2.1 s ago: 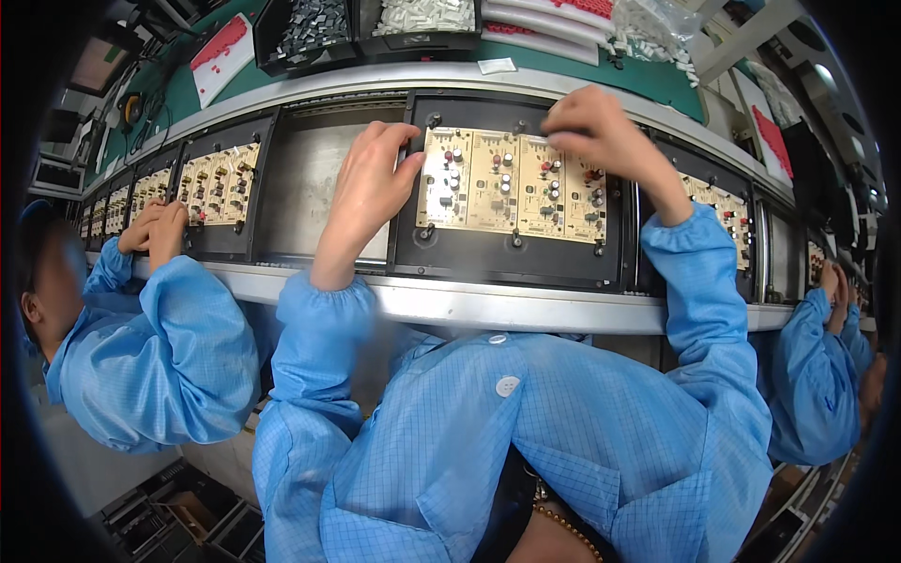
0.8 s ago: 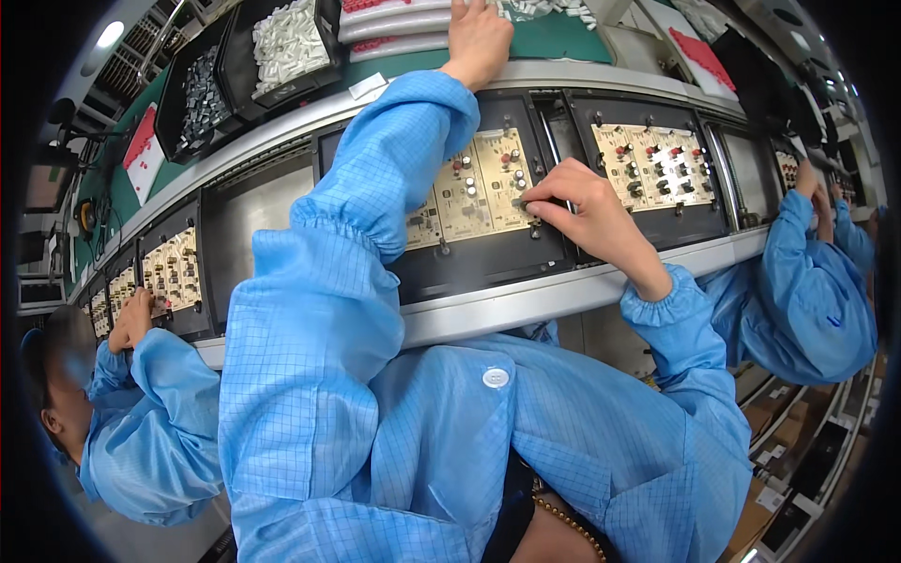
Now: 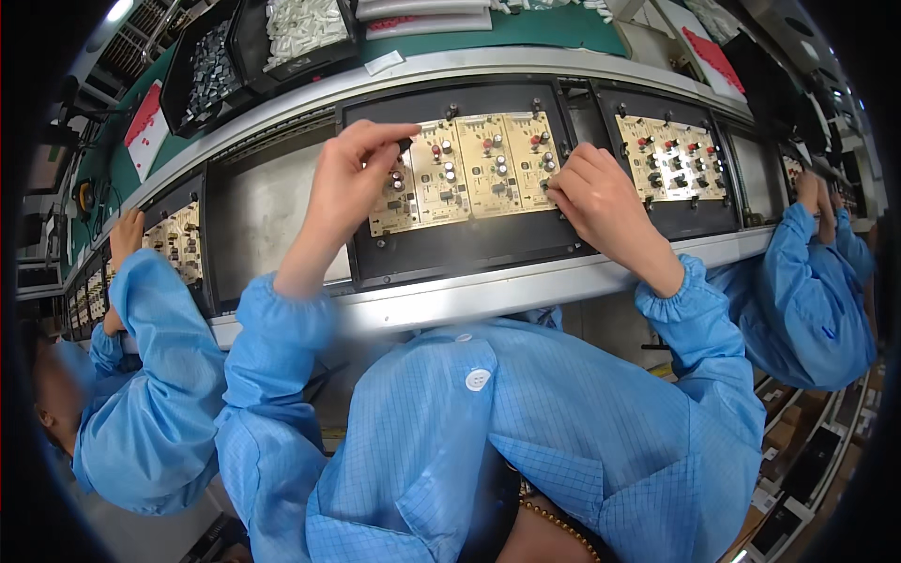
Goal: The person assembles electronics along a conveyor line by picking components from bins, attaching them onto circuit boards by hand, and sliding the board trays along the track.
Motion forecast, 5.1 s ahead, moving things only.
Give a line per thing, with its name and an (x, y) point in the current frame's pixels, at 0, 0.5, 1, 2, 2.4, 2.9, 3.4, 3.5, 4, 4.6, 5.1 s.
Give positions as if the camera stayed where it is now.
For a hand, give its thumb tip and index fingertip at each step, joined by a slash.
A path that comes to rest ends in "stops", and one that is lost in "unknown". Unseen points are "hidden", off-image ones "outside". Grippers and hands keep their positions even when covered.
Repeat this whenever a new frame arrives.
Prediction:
small dark component: (404, 144) (411, 179) (431, 199) (453, 195) (453, 195) (453, 195) (453, 195) (453, 195) (457, 192) (450, 195) hidden
left hand: (395, 149)/(412, 127) (398, 183)/(401, 171) (426, 204)/(430, 195) (439, 262)/(440, 254) (430, 263)/(429, 258) (434, 252)/(438, 239) (417, 248)/(413, 206) (403, 244)/(401, 208) (390, 251)/(392, 232) (386, 254)/(388, 241) (384, 256)/(388, 247)
right hand: (559, 192)/(563, 186) (524, 16)/(525, 9) (512, 14)/(525, 13) (527, 198)/(518, 184) (522, 192)/(517, 182) (494, 215)/(484, 189) (479, 212)/(479, 197) (485, 195)/(487, 183) (479, 198)/(480, 188) (477, 202)/(475, 193) (472, 202)/(473, 199)

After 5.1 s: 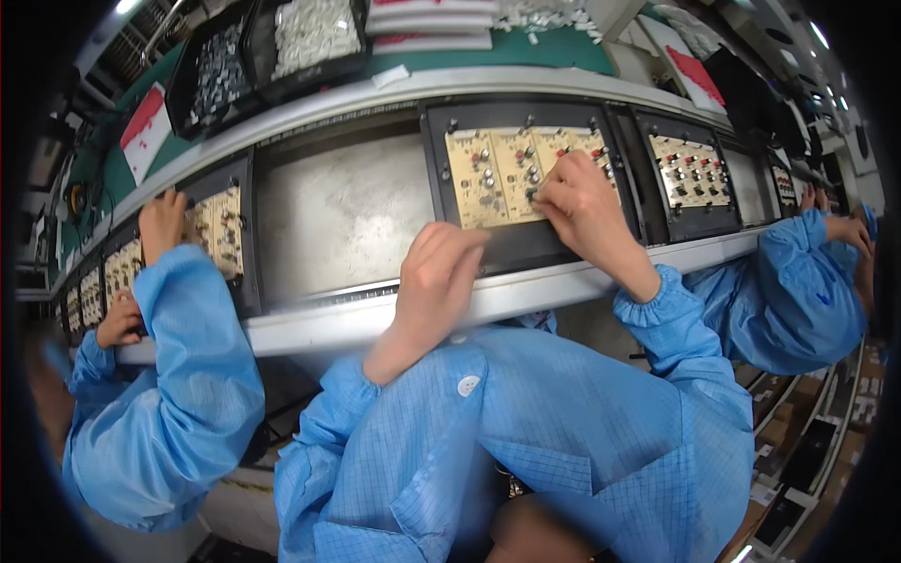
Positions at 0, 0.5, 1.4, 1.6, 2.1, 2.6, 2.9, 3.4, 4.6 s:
left hand: (476, 251)/(483, 241) (518, 248)/(528, 240) (458, 297)/(455, 263) (439, 304)/(447, 268) (431, 307)/(443, 271) (442, 301)/(456, 265) (455, 295)/(461, 263) (462, 280)/(469, 250) unknown
right hand: (546, 206)/(550, 202) (641, 163)/(650, 149) (732, 95)/(730, 88) (730, 90)/(724, 79) (729, 96)/(726, 87) (747, 92)/(747, 99) (763, 89)/(760, 91) (695, 9)/(692, 16) (503, 36)/(495, 30)

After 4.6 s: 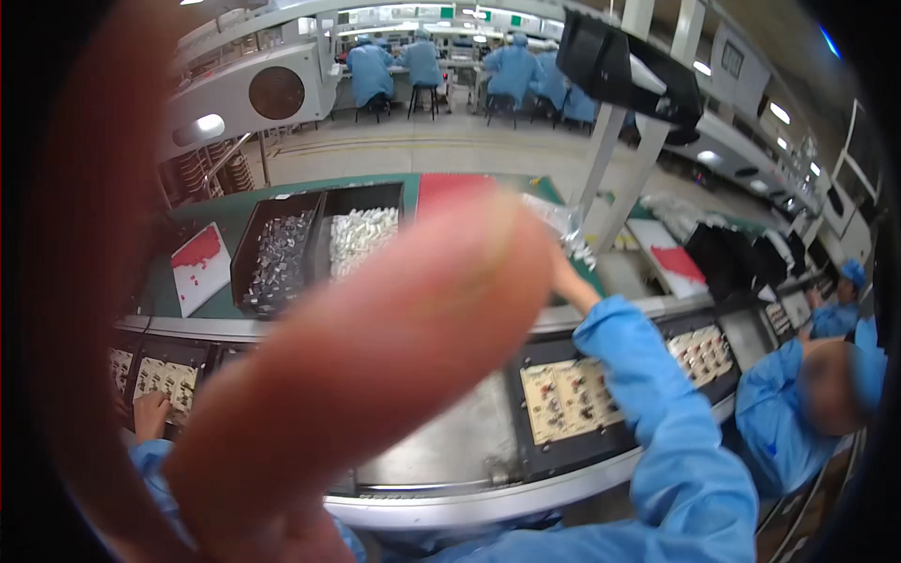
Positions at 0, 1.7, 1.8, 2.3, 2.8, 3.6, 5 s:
black tray with circuit boards: (166, 387) (166, 387) (166, 387) (166, 387) (166, 387) (581, 458) (525, 421)
left hand: (643, 502)/(677, 124) (797, 340)/(810, 272) (776, 365)/(788, 304) (614, 422)/(598, 383) (553, 474)/(544, 450) (559, 473)/(560, 462) (464, 458)/(463, 441)
right hand: (524, 266)/(517, 260) (679, 380)/(675, 372) (678, 382)/(676, 375) (678, 386)/(679, 380) (688, 376)/(686, 361) (782, 362)/(797, 325) (692, 251)/(686, 246)

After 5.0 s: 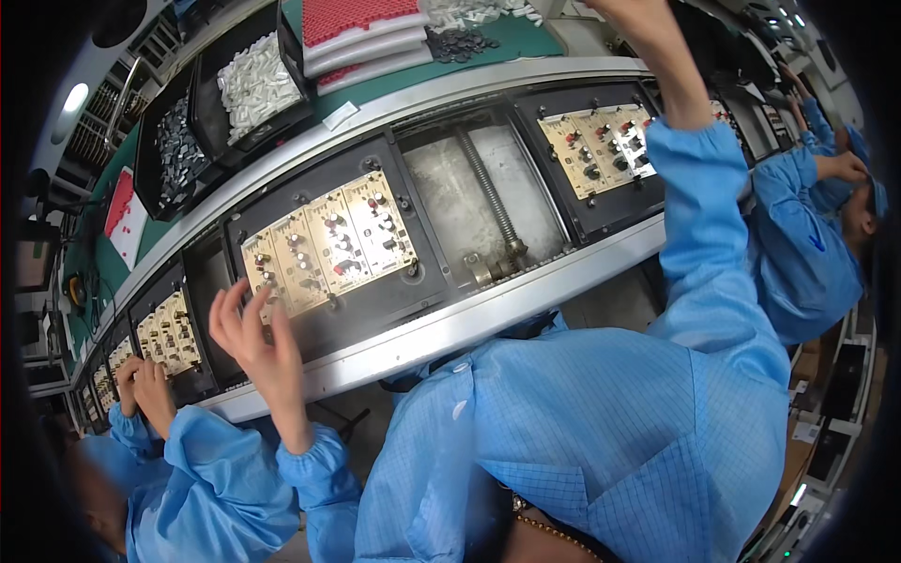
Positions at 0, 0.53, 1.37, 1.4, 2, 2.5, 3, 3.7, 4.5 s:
small red component: (347, 262) (347, 262) (347, 262) (347, 262) (334, 241) (323, 223) hidden hidden hidden
left hand: (274, 301)/(267, 284) (232, 141)/(223, 126) (333, 268)/(332, 261) (335, 270)/(333, 262) (353, 266)/(345, 267) (321, 237)/(316, 226) (288, 140)/(290, 134) (237, 101)/(236, 98) (299, 49)/(301, 47)
right hand: outside (406, 252)/(398, 240) (422, 238)/(424, 232) (422, 236)/(425, 231) (416, 237)/(419, 232) (482, 42)/(481, 32) (443, 47)/(447, 39) (416, 92)/(420, 90) (421, 155)/(420, 146)

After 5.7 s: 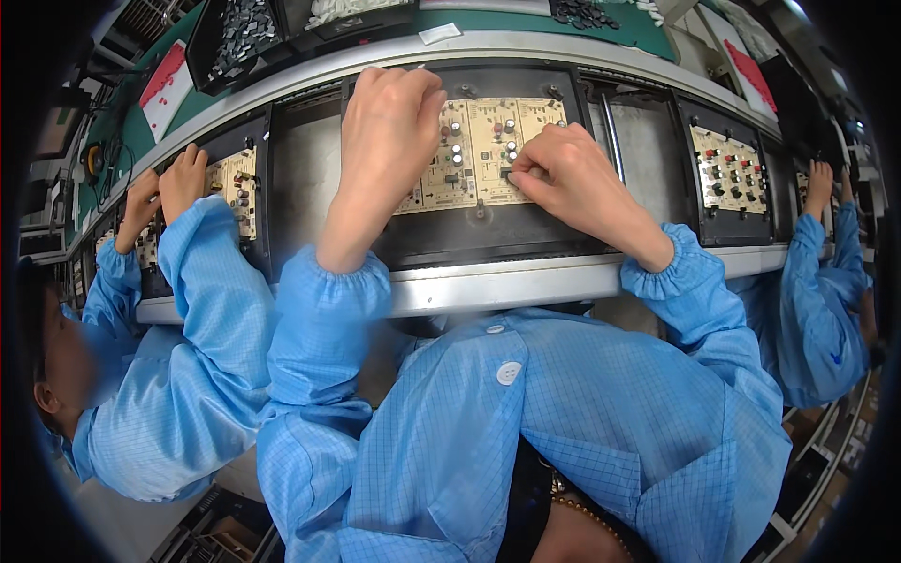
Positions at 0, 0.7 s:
left hand: (436, 95)/(433, 90) (561, 35)/(564, 25)
right hand: (521, 178)/(527, 175) (622, 22)/(622, 18)

